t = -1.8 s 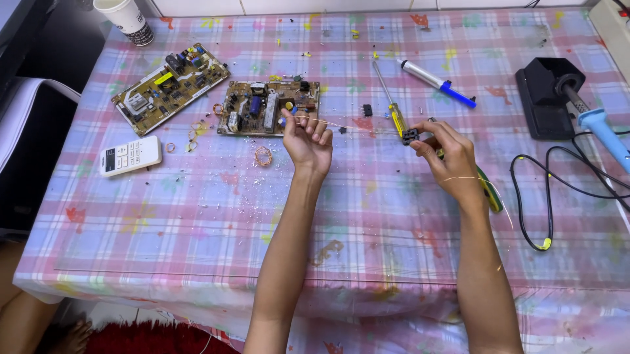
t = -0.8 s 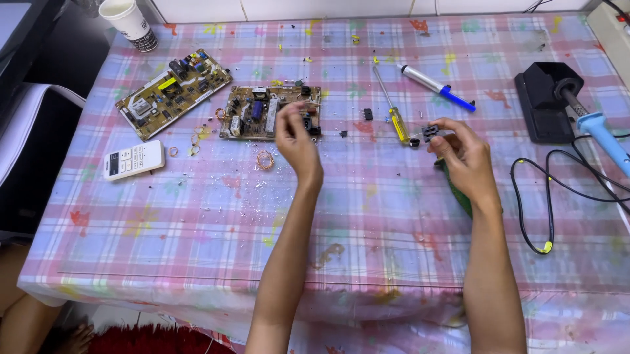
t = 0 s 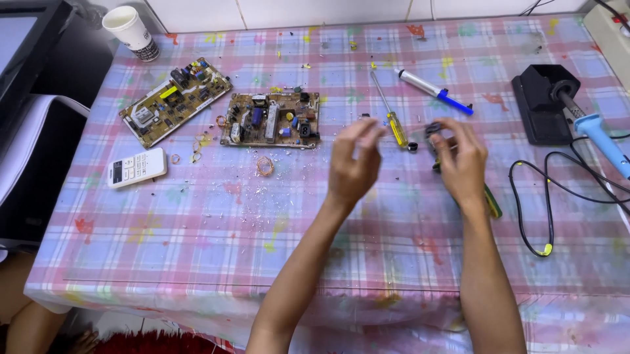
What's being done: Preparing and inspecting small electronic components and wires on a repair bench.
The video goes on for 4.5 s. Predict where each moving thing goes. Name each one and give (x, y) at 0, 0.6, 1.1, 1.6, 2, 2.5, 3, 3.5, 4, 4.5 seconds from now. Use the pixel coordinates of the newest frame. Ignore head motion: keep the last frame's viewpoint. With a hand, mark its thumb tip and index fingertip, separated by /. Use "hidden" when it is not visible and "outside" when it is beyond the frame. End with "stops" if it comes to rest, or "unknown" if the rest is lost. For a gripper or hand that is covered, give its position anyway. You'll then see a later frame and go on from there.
small black transformer bobbin: (433, 130) (456, 120) (466, 118) (452, 122) (501, 119) (430, 128) (398, 141) (391, 141) stops
thin copper wire strand: (404, 128) (386, 124) (410, 126) (437, 135) (470, 133) (417, 147) (393, 159) (403, 149) (404, 162) (398, 157)
left hand: (375, 137)/(384, 127) (320, 122)/(330, 128) (357, 128)/(356, 130) (383, 146)/(389, 142) (378, 142)/(385, 136) (379, 138)/(369, 109) (400, 151)/(397, 128) (395, 146)/(391, 129) (398, 152)/(393, 133) (396, 149)/(383, 132)
right hand: (433, 133)/(436, 120) (462, 125)/(461, 114) (466, 124)/(477, 108) (454, 126)/(461, 110) (498, 127)/(516, 114) (433, 132)/(439, 114) (404, 146)/(415, 131) (409, 146)/(406, 141) (406, 148)/(412, 136) (405, 147)/(411, 137)

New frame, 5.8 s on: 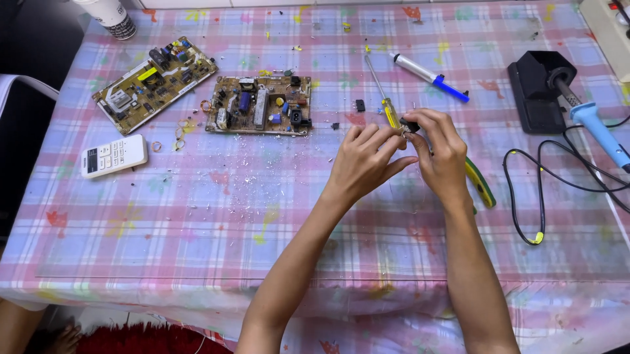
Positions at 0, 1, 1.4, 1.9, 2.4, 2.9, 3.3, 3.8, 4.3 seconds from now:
small black transformer bobbin: (411, 125) (423, 116) (442, 110) (459, 106) (417, 118) (436, 110) (481, 103) (410, 121) (472, 104)
thin copper wire strand: (403, 135) (408, 124) (413, 127) (401, 115) (408, 128) (403, 122) (370, 139) (406, 132) (410, 116)
left hand: (414, 153)/(399, 147) (415, 146)/(405, 147) (402, 132)/(368, 143) (344, 120)/(349, 119) (412, 144)/(408, 135) (381, 128)/(380, 125) (255, 115)/(254, 101) (408, 138)/(405, 132) (356, 128)/(355, 125)
right hand: (407, 128)/(406, 114) (420, 121)/(425, 109) (442, 113)/(450, 100) (457, 110)/(466, 97) (416, 121)/(420, 111) (432, 114)/(442, 103) (476, 108)/(491, 98) (408, 125)/(412, 117) (465, 108)/(481, 98)

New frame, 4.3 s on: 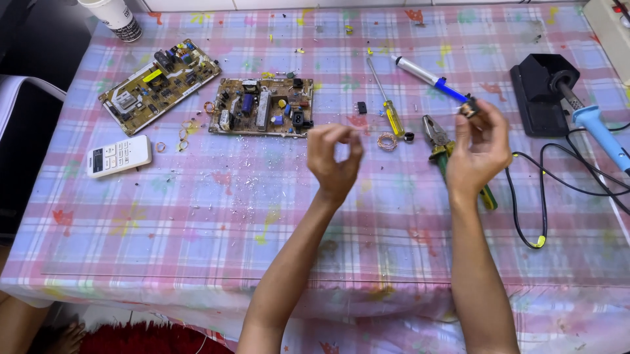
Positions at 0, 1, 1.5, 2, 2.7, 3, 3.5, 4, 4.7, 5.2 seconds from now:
small black transformer bobbin: (470, 108) (493, 106) (441, 114) (382, 126) (383, 134) (391, 143) (385, 133) (379, 129) (388, 140) (392, 140)
thin copper wire strand: (408, 120) (421, 151) (416, 126) (383, 186) (387, 188) (387, 193) (397, 163) (395, 164) (400, 178) (396, 173)
small coil of copper wire: (387, 142) (375, 129) (334, 137) (287, 145) stops
left hand: (355, 132)/(354, 129) (377, 133)/(376, 131) (342, 109)/(335, 106) (387, 134)/(382, 119) (392, 143)/(382, 118) (400, 151)/(394, 129) (390, 141)/(384, 120) (384, 139)/(378, 116) (392, 148)/(388, 130) (390, 147)/(390, 132)
right hand: (463, 112)/(479, 102) (487, 113)/(505, 104) (435, 120)/(451, 109) (405, 137)/(405, 120) (399, 140)/(398, 132) (400, 142)/(406, 129) (407, 135)/(403, 129) (403, 138)/(400, 128) (399, 141)/(403, 131) (392, 149)/(396, 127)

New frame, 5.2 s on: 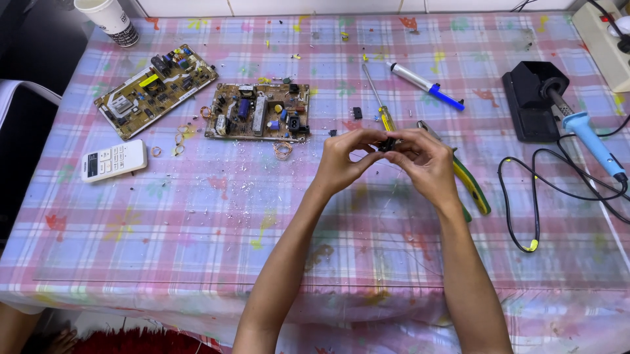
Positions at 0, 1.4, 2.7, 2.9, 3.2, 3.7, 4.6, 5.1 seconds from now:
small black transformer bobbin: (387, 145) (401, 129) (391, 140) (398, 139) (430, 123) (450, 117) (436, 122) (490, 116)
thin copper wire strand: (391, 177) (391, 138) (374, 135) (344, 130) (367, 126) (377, 119) (383, 123) (429, 114)
left hand: (385, 152)/(385, 137) (390, 140)/(397, 138) (349, 124)/(365, 138) (243, 109)/(264, 114) (309, 104)/(299, 98) (303, 112)/(316, 112) (336, 121)/(345, 127) (371, 131)/(345, 152)
right hand: (387, 153)/(391, 132) (412, 134)/(406, 118) (387, 144)/(389, 131) (392, 143)/(400, 131) (422, 126)/(433, 107) (442, 119)/(455, 105) (426, 122)/(438, 109) (481, 118)/(503, 111)

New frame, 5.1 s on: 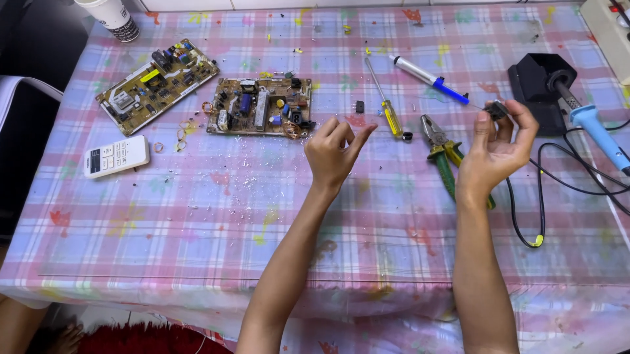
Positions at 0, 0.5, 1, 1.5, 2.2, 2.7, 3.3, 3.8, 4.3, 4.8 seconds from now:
small black transformer bobbin: (495, 110) (427, 123) (379, 126) (384, 131) (390, 138) (388, 135) (399, 136) (402, 134) (410, 130) (420, 124)
thin copper wire strand: (433, 108) (419, 148) (386, 202) (398, 204) (389, 205) (392, 185) (492, 149) (386, 139) (391, 142) (381, 129)
left hand: (373, 126)/(348, 147) (383, 132)/(375, 106) (384, 136)/(376, 114) (388, 141)/(384, 119) (393, 145)/(388, 124) (392, 145)/(381, 121) (393, 140)/(396, 135) (393, 142)/(372, 152) (391, 145)/(366, 153) (363, 122)/(349, 142)
right hand: (486, 112)/(509, 105) (423, 125)/(434, 112) (394, 145)/(394, 133) (401, 136)/(402, 128) (398, 140)/(406, 127) (397, 141)/(405, 125) (393, 140)/(396, 124) (393, 139)/(393, 127) (403, 132)/(405, 122) (411, 126)/(416, 114)

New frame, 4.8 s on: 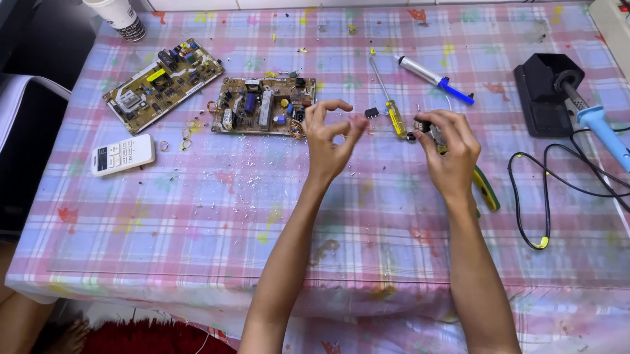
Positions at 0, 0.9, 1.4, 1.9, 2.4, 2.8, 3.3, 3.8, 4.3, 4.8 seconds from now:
small black transformer bobbin: (422, 125) (450, 116) (423, 123) (469, 113) (415, 127) (470, 114) (493, 109) (457, 109) (398, 127) (384, 131)
thin copper wire strand: (384, 130) (408, 128) (409, 125) (379, 107) (406, 130) (383, 112) (383, 110) (364, 231) (371, 202) (376, 207)
left hand: (366, 122)/(352, 142) (378, 132)/(356, 141) (405, 141)/(398, 126) (300, 104)/(301, 108) (403, 140)/(401, 126) (302, 115)/(303, 104) (277, 110)/(271, 103) (367, 126)/(373, 113) (388, 137)/(398, 118) (385, 135)/(382, 130)
right hand: (414, 127)/(419, 115) (442, 116)/(452, 106) (416, 122)/(422, 114) (462, 112)/(476, 102) (409, 124)/(415, 116) (460, 113)/(477, 105) (487, 116)/(505, 104) (454, 117)/(470, 102) (400, 136)/(409, 125) (390, 140)/(397, 125)

